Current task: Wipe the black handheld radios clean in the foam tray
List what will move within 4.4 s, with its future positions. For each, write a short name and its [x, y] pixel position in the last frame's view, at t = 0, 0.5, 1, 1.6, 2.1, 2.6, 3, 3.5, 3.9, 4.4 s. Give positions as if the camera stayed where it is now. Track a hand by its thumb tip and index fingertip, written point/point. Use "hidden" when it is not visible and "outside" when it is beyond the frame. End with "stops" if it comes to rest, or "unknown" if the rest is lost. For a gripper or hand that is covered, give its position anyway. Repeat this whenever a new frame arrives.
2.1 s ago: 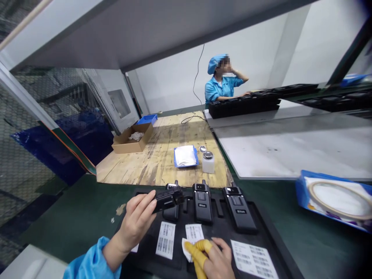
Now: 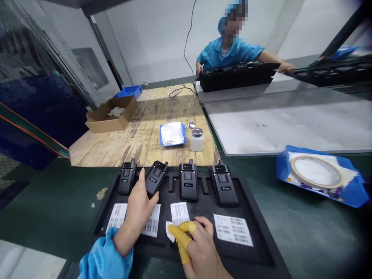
black handheld radio: [155, 178] [147, 192] [155, 201] [179, 262] [179, 263] [177, 265] stops
small white cleaning wipe: [170, 231] [169, 231] [169, 232] [215, 227] [204, 242] [198, 259] [204, 268] [204, 257] [206, 267] [210, 271]
left hand: [154, 191]/[143, 169] [149, 206]/[122, 187] [153, 216]/[136, 193] outside/[164, 247] outside/[167, 241] stops

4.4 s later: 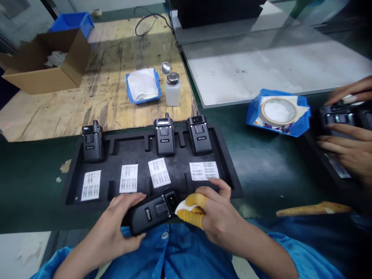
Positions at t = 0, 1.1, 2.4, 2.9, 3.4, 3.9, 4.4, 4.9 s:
black handheld radio: [153, 212] [115, 181] [121, 185] [111, 152] [120, 145] stops
black handheld radio: [165, 137] [165, 137] [165, 137] [165, 137] [165, 137] [165, 137] [157, 138] [127, 198]
small white cleaning wipe: [181, 208] [187, 182] [188, 184] [187, 183] [186, 181] [187, 181] [187, 180] [181, 85]
left hand: [139, 225]/[143, 195] [117, 197]/[99, 194] [121, 200]/[106, 197] [117, 167]/[98, 158] [129, 158]/[111, 146] [171, 156]/[152, 131] [157, 152]/[140, 124] [121, 211]/[112, 189]
right hand: [198, 206]/[188, 214] [203, 190]/[195, 191] [203, 191]/[199, 198] unknown

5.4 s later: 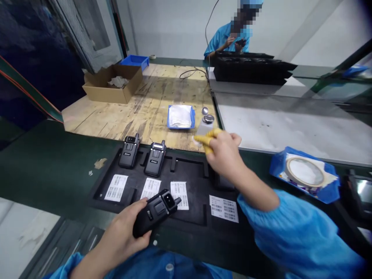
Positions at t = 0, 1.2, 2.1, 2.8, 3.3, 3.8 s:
black handheld radio: [155, 212] [156, 212] [155, 212] [156, 195] [162, 181] [171, 181]
small white cleaning wipe: [198, 140] [188, 218] [185, 206] [207, 212] [208, 209] [211, 208]
left hand: [143, 228]/[147, 202] [145, 228]/[149, 203] [142, 225]/[148, 198] [147, 208]/[142, 189] [156, 195]/[147, 175] [162, 193]/[156, 175]
right hand: [207, 145]/[196, 140] [204, 223]/[190, 227] [201, 212]/[183, 200] [222, 224]/[208, 217] [224, 222]/[211, 208] [226, 219]/[215, 207]

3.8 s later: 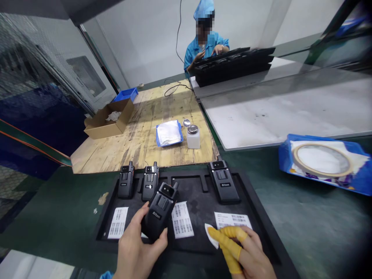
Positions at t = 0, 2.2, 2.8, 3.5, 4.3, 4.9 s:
black handheld radio: [160, 211] [183, 180] stops
black handheld radio: [223, 181] [166, 236] [172, 256] [171, 255] [171, 254] [163, 235]
small white cleaning wipe: [211, 236] [262, 223] [185, 237] [195, 261] [190, 234] [214, 227]
left hand: [156, 225]/[147, 206] [160, 261]/[156, 213] [161, 272]/[166, 235] [162, 270]/[166, 236] [160, 270]/[166, 236] [158, 259]/[155, 217]
right hand: [231, 247]/[214, 234] [278, 242]/[270, 227] [202, 243]/[184, 236] [214, 270]/[198, 273] [203, 243]/[198, 253] [235, 241]/[211, 224]

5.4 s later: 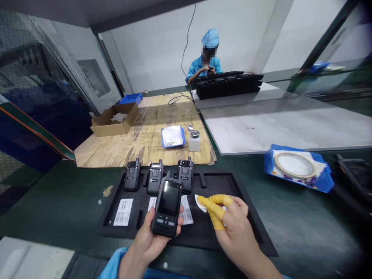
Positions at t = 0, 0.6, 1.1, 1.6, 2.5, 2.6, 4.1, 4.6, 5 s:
black handheld radio: [168, 206] [172, 204] [190, 211] [193, 197] [175, 205] [177, 206] [203, 210] [196, 209] [197, 206]
small white cleaning wipe: [200, 203] [204, 209] [200, 194] [194, 207] [209, 212] [210, 212] [224, 198] [233, 217] [240, 214]
left hand: [154, 205]/[175, 206] [159, 204]/[179, 206] [194, 224]/[178, 199] [191, 216]/[178, 193] [162, 204]/[184, 206] [165, 206]/[182, 201] [198, 223]/[194, 206] [192, 223]/[186, 208] [196, 222]/[184, 203]
right hand: [217, 212]/[200, 202] [219, 216]/[203, 205] [216, 203]/[201, 192] [201, 221]/[189, 204] [225, 221]/[210, 210] [225, 221]/[211, 210] [242, 210]/[224, 197] [255, 231]/[231, 214] [259, 227]/[239, 212]

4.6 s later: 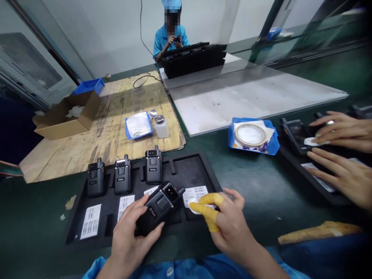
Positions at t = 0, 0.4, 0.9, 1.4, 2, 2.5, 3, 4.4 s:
black handheld radio: [153, 167] [153, 167] [153, 167] [153, 167] [153, 167] [153, 168] [157, 161] [159, 174]
black handheld radio: [159, 208] [159, 205] [187, 156] [187, 158] [187, 164] stops
small white cleaning wipe: [194, 205] [202, 198] [211, 182] [212, 183] [213, 186] [213, 186] [213, 186] [218, 188]
left hand: [157, 221]/[147, 210] [160, 220]/[146, 205] [179, 157]/[185, 159] [179, 158]/[192, 163] [179, 181]/[181, 177] [164, 180]/[150, 162] [153, 166]/[159, 169] [130, 194]/[114, 177]
right hand: [212, 214]/[190, 204] [219, 206]/[201, 197] [222, 189]/[211, 182] [223, 189]/[212, 182] [223, 194]/[215, 187] [222, 193]/[215, 186] [222, 193]/[214, 186] [225, 200]/[222, 191]

